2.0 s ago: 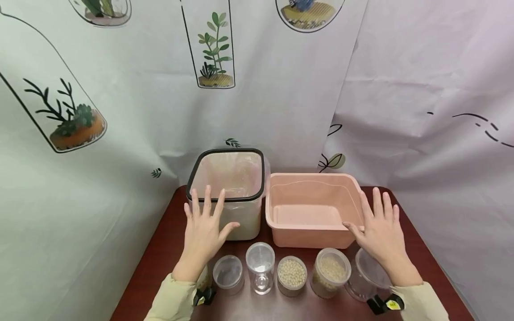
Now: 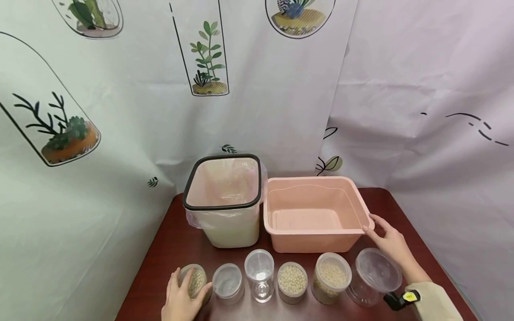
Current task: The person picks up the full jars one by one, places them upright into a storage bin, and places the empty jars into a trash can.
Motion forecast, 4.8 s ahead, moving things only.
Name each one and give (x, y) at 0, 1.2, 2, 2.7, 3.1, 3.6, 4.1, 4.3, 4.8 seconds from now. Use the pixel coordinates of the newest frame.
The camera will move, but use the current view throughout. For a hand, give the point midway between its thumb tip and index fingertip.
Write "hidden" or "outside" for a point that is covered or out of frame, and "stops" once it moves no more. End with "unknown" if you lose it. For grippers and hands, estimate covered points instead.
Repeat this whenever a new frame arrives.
clear jar of pale beans: (194, 284) (192, 265) (210, 242) (234, 231) (251, 226) (266, 215) (281, 204) (287, 200) (293, 200)
left hand: (195, 280) (187, 262) (206, 240) (232, 230) (249, 227) (269, 217) (284, 207) (289, 204) (295, 201)

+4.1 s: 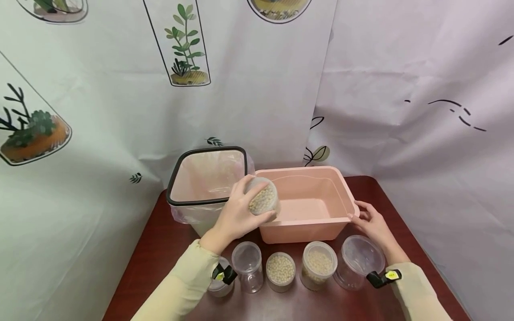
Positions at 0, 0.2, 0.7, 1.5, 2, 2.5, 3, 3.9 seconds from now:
clear jar of pale beans: (262, 199) (268, 195) (275, 194) (277, 198) (274, 208) (275, 216) stops
left hand: (267, 201) (273, 197) (280, 194) (284, 194) (281, 208) (277, 208) (278, 203) (288, 216)

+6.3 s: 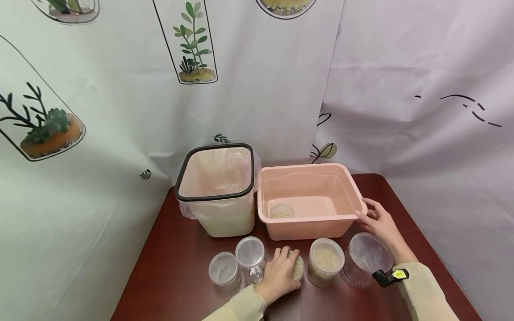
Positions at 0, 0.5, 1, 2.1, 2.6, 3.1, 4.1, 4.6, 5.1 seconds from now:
short clear jar of pale beans: (293, 267) (296, 265) (300, 261) (305, 219) (309, 203) (310, 194) (311, 206) (311, 208) (308, 213)
left hand: (296, 271) (299, 267) (304, 262) (310, 219) (314, 201) (313, 193) (316, 205) (315, 208) (306, 212)

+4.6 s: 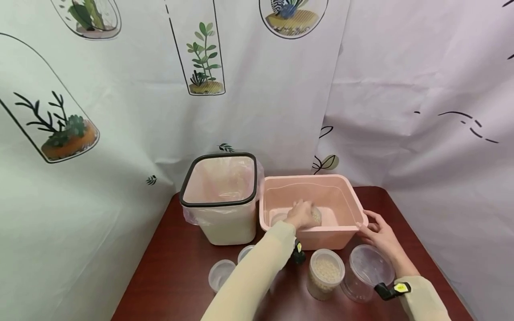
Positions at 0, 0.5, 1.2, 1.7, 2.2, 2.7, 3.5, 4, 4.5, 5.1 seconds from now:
left hand: (316, 217) (307, 221) (309, 210) (312, 207) (325, 222) (331, 250) (333, 274) (332, 279) (332, 277) (333, 272)

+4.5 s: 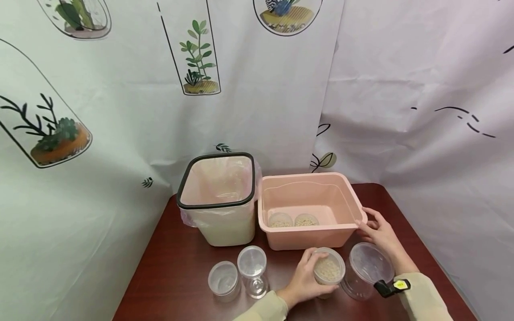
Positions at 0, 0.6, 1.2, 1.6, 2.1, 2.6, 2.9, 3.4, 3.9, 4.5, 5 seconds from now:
wide lidded jar of pale beans: (327, 270) (328, 266) (330, 259) (334, 250) (344, 238) (348, 217) (344, 206) (342, 201) (339, 201) (337, 205) (340, 207)
left hand: (332, 276) (333, 271) (336, 264) (339, 256) (348, 245) (353, 223) (352, 210) (348, 203) (345, 203) (343, 206) (345, 208)

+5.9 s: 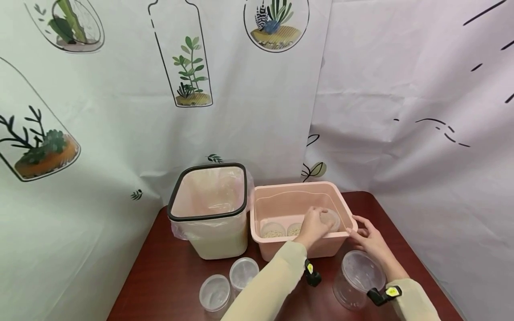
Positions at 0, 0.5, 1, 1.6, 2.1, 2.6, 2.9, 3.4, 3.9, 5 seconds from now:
left hand: (330, 219) (330, 219) (328, 221) (321, 222) (302, 220) (283, 216) (274, 214) (255, 212) (229, 212) (197, 215)
right hand: (349, 225) (350, 225) (350, 225) (356, 232) (357, 246) (359, 259) (360, 271) (362, 278) (359, 281) (358, 283)

